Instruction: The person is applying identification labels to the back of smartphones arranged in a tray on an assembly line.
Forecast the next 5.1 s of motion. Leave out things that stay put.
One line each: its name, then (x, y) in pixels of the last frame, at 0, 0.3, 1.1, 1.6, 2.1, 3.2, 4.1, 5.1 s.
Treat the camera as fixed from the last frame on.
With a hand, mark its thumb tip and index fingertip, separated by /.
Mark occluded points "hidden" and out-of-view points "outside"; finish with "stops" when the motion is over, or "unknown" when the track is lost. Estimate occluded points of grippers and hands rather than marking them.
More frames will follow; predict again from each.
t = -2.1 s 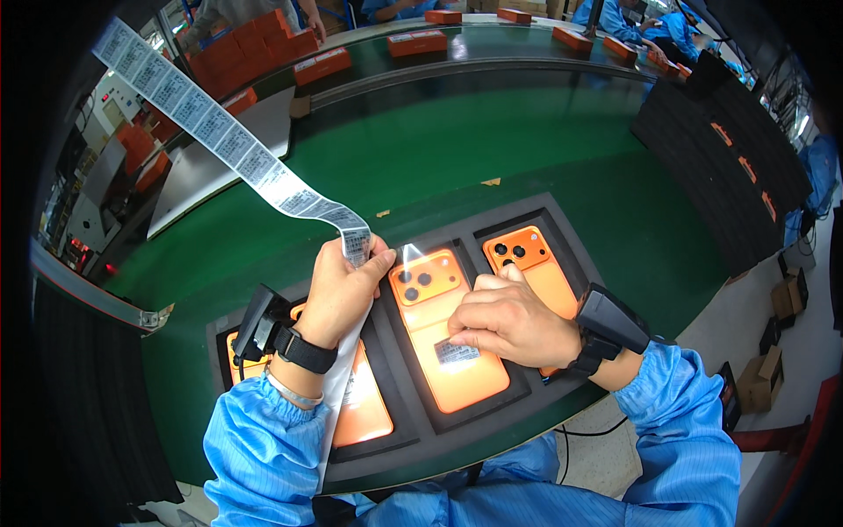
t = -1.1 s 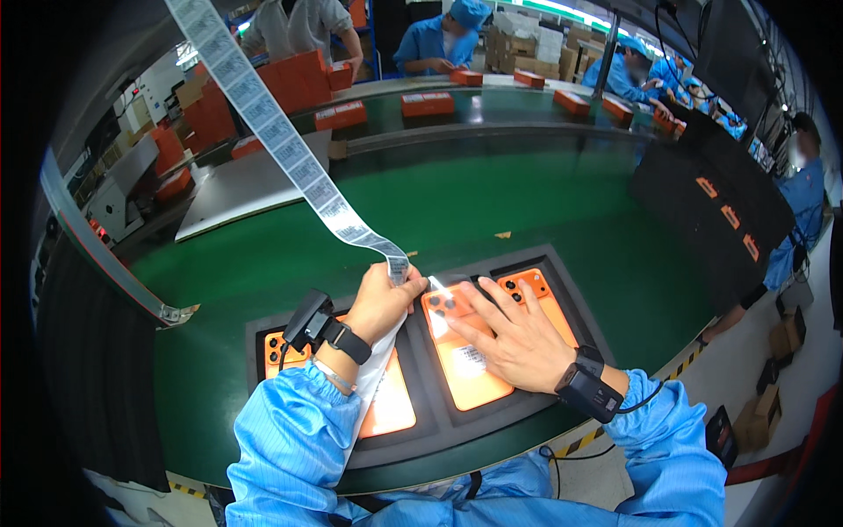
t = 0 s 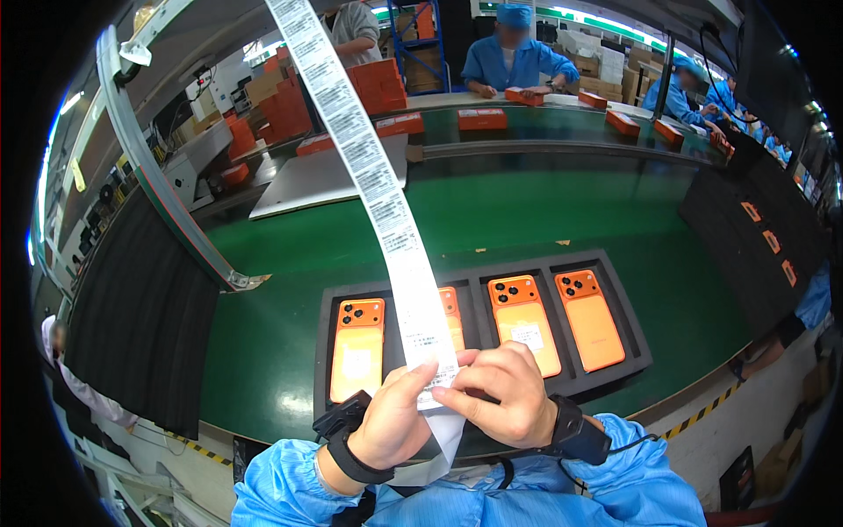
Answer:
long strip of barcode labels: (389, 217) (381, 185) (433, 186) (439, 246) (441, 246) (456, 190) hidden hidden
silver barcode label: (441, 378) (430, 373) (611, 317) (612, 314) (615, 309) (594, 339) (592, 340) (597, 334)
left hand: (430, 360)/(464, 351) (420, 340)/(467, 341) (554, 336)/(554, 279) (564, 378)/(567, 367) (570, 375)/(569, 367) (558, 256)/(559, 262) unknown
right hand: (461, 405)/(440, 392) (469, 397)/(448, 378) (628, 321)/(646, 297) (627, 311)/(631, 304) (632, 310)/(633, 305) (602, 328)/(604, 323) (595, 327)/(599, 326) (599, 322)/(602, 322)

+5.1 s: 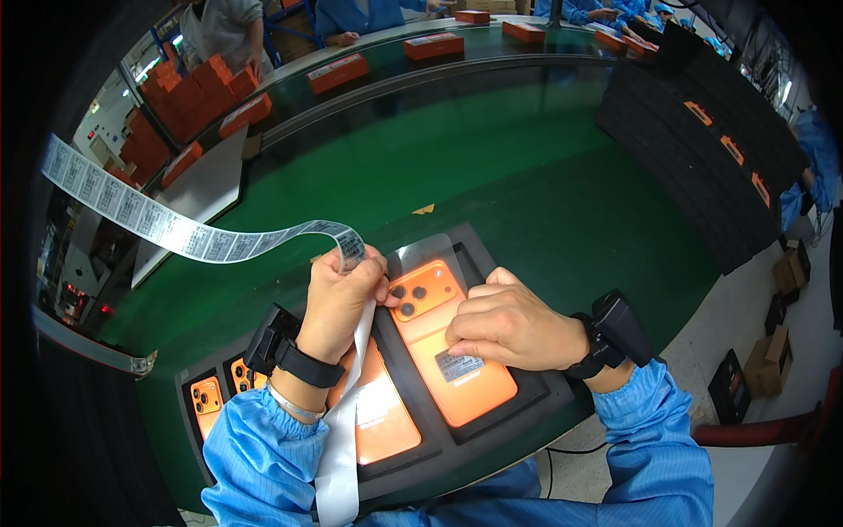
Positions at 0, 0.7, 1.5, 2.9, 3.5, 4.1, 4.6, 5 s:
long strip of barcode labels: hidden (216, 243) (226, 236) (100, 347) (71, 318) (98, 333) stops
silver barcode label: (458, 364) (453, 368) (461, 360) (490, 352) stops
right hand: (452, 353)/(461, 346) (456, 359)/(462, 350) (465, 333)/(465, 298) unknown

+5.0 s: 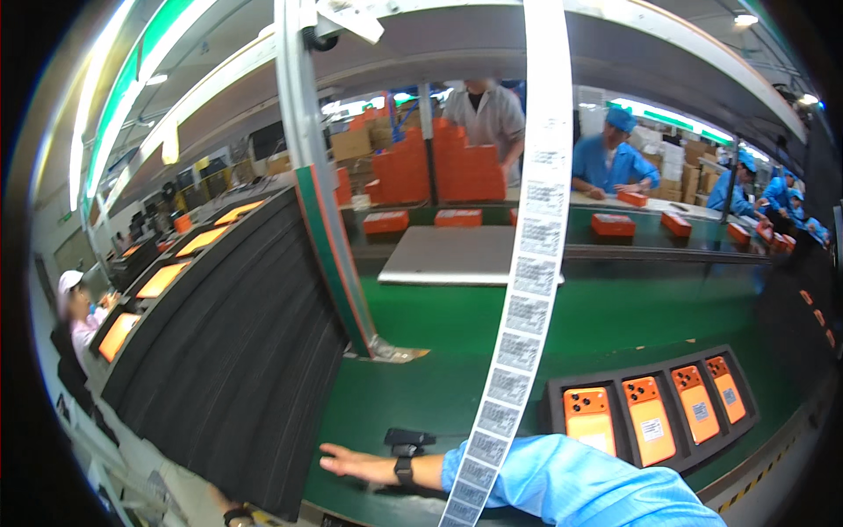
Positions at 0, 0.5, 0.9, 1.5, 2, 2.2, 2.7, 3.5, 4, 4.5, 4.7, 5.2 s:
stack of black foam phone trays: (224, 362) (243, 403) (280, 412) (262, 429) (280, 458) (298, 461) (326, 479) (356, 407) (356, 391) (358, 392) (353, 396) (382, 363)
black foam tray with four orange phones: (178, 261) (189, 274) (206, 278) (192, 289) (207, 400) (253, 443) (389, 502) (432, 332) (402, 326) (403, 312) (342, 353) (332, 294)
left hand: (206, 477)/(217, 464) (284, 526)/(283, 509) (301, 524)/(299, 512) (308, 510)/(301, 498) (313, 512)/(301, 498) (322, 509)/(309, 494) (335, 512)/(317, 496) (357, 514)/(330, 501) (356, 516)/(325, 506) outside/(327, 523) outside/(343, 526) (387, 514)/(349, 511)
right hand: (322, 459)/(321, 447) (364, 423)/(364, 431) (384, 413)/(373, 423) (402, 450)/(394, 445) outside outside outside outside outside outside/(478, 514) (471, 526)/(482, 479) unknown

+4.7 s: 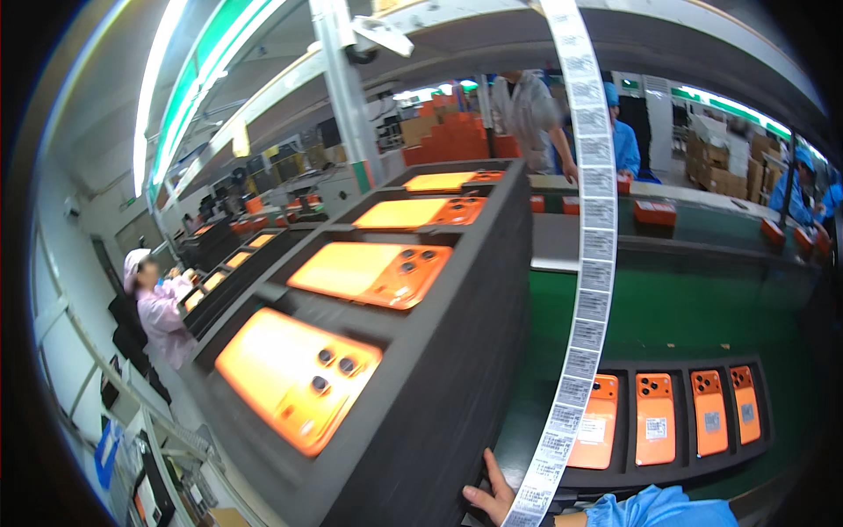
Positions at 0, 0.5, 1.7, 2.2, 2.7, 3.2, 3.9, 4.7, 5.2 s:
long strip of barcode labels: (595, 277) (595, 277) (442, 285) (331, 271) (338, 224) (324, 250) (503, 287) (484, 257) (504, 244)
stack of black foam phone trays: (389, 362) (403, 350) (394, 337) stops
black foam tray with four orange phones: (349, 303) (385, 248) (264, 349) (500, 283) (586, 281) (685, 305) (684, 411) (692, 405) (674, 412)
left hand: (387, 486)/(357, 477) (396, 469)/(365, 463) outside (145, 446)/(174, 423) (304, 432)/(356, 387) (459, 439)/(451, 425) (537, 437)/(527, 422) (530, 427)/(513, 432) (529, 413)/(542, 415)

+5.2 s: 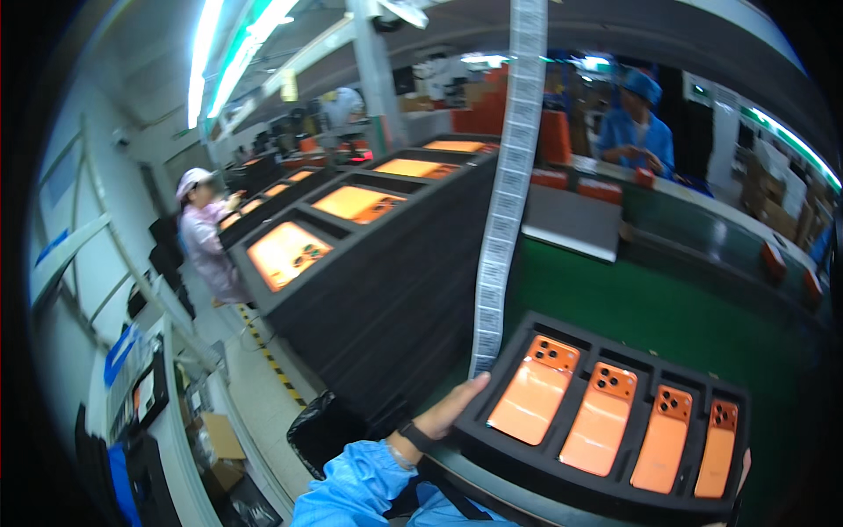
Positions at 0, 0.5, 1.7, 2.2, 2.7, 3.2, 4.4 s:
long strip of barcode labels: (507, 211) (514, 174) (531, 296) (487, 279) (470, 281) (475, 291) (536, 285)
silver barcode label: hidden hidden (459, 424) (467, 416) (465, 410) (468, 417) (606, 343)
left hand: (483, 375)/(502, 384) (497, 378)/(515, 385) (455, 443)/(479, 436) (465, 435)/(487, 430) (464, 399)/(490, 400) (468, 384)/(495, 388) (502, 432)/(500, 417)
right hand: (742, 442)/(729, 430) (739, 442)/(735, 433) (524, 350)/(526, 337) (482, 420)/(482, 398) (493, 431)/(482, 409) (497, 428)/(486, 409) (616, 354)/(616, 344)

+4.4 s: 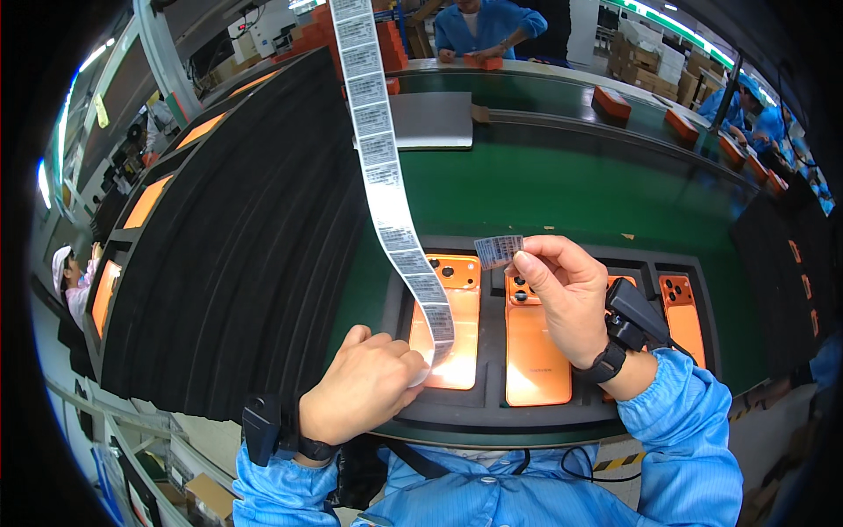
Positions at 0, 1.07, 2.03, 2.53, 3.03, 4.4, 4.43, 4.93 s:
long strip of barcode labels: (389, 204) (399, 162) (388, 168) (381, 175) (382, 170) (368, 185) (358, 185) (325, 194)
silver barcode label: (498, 250) (449, 338) (447, 341) (446, 342) (444, 342) hidden hidden hidden
left hand: (419, 390)/(408, 374) (436, 239)/(437, 227) (439, 227)/(434, 225) (442, 228)/(438, 224) (439, 228)/(434, 228) (404, 392)/(425, 369) (405, 393)/(430, 365) (389, 360)/(440, 337)
right hand: (517, 261)/(513, 248) (470, 326)/(465, 321) unknown

